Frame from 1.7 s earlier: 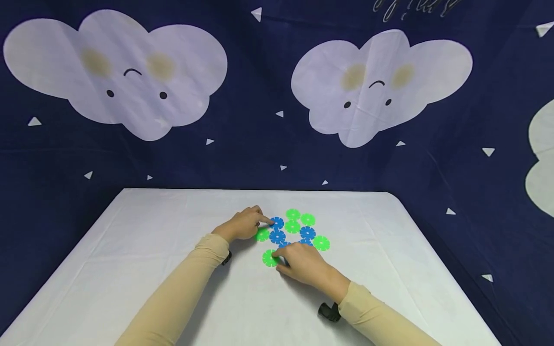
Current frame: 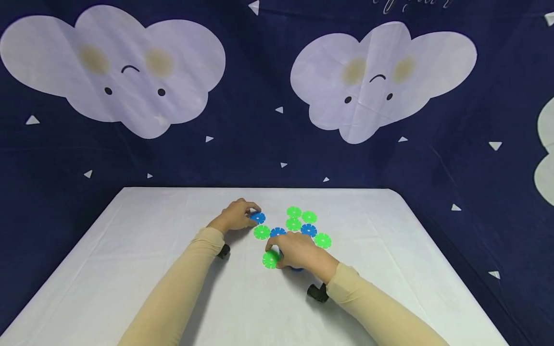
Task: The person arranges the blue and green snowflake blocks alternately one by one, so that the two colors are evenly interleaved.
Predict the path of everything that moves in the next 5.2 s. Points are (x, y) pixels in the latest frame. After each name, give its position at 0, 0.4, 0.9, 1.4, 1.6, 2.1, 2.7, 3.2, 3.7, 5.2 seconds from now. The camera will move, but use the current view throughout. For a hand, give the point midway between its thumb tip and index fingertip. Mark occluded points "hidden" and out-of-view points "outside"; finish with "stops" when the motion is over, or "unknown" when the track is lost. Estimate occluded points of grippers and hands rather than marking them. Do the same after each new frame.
blue snowflake block: (258, 218) (258, 217) (259, 217) (256, 216) (256, 216) (255, 215) (255, 217) (255, 217) (254, 218) (159, 221)
left hand: (259, 218) (260, 219) (259, 219) (258, 219) (256, 219) (259, 217) (260, 219) (260, 218) (260, 220) (163, 222)

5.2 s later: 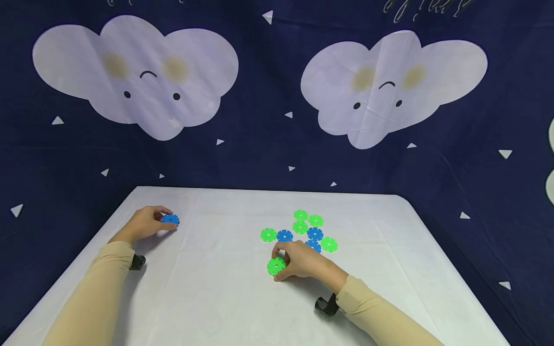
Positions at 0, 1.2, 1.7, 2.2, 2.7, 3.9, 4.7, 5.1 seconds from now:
green snowflake block: (276, 266) (276, 266) (273, 263) (248, 242) (216, 226) (201, 225) (194, 227) (195, 227)
right hand: (275, 272) (275, 271) (272, 269) (247, 246) (216, 230) (203, 226) (195, 228) (195, 228)

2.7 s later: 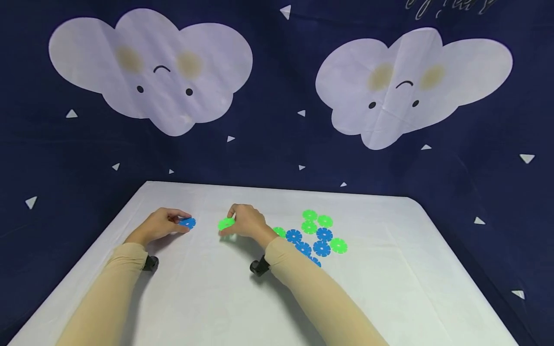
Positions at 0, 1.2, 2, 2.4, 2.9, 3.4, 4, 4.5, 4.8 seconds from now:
green snowflake block: (226, 224) (210, 222) (204, 224) stops
left hand: (190, 225) (190, 224) (189, 224) (189, 225) (190, 225) (190, 224) (190, 224) (199, 221) (206, 222)
right hand: (225, 228) (212, 223) (205, 225) (204, 225) (204, 225) (204, 225) (207, 223) (225, 216) (242, 214)

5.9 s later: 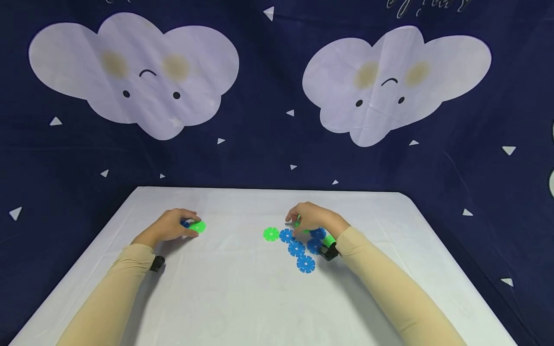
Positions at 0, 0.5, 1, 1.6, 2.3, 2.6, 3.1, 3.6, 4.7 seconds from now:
blue snowflake block: (287, 235) (287, 235) (287, 234) (287, 234) (286, 234) (286, 233) (285, 231) (286, 232) (261, 223)
right hand: (290, 231) (288, 237) (288, 236) (288, 235) (287, 237) (288, 237) (283, 234) (285, 236) (259, 226)

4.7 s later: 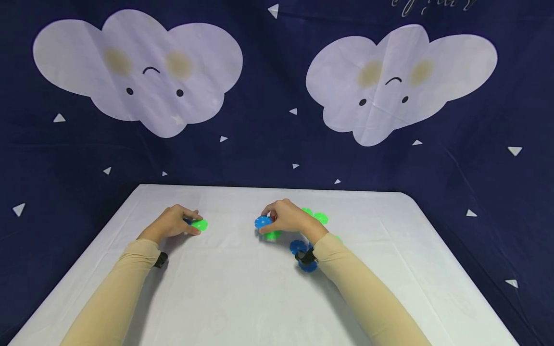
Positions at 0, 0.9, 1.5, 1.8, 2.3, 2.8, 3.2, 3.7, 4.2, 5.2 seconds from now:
blue snowflake block: (263, 222) (233, 221) (218, 223) stops
right hand: (261, 225) (231, 224) (217, 225) (214, 225) (213, 224) (214, 225) (213, 224) (213, 225) (218, 220) (255, 215)

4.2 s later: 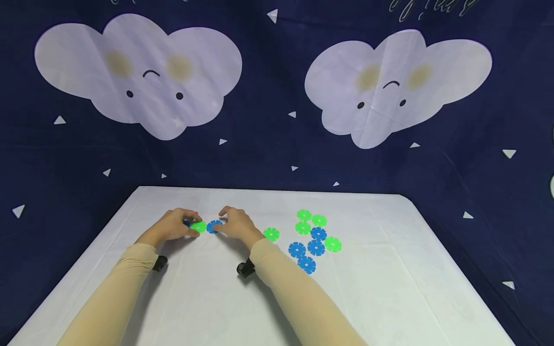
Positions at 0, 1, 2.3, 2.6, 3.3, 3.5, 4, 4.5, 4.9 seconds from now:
green snowflake block: (271, 235) (271, 235) (271, 234) (271, 234) (271, 233) (270, 233) (270, 234) (260, 229) (247, 225)
left hand: (200, 229) (208, 228) (215, 227) stops
right hand: (217, 221) (254, 217) (274, 236) (274, 237) (275, 236) (274, 236) (270, 238) (259, 231) (247, 228)

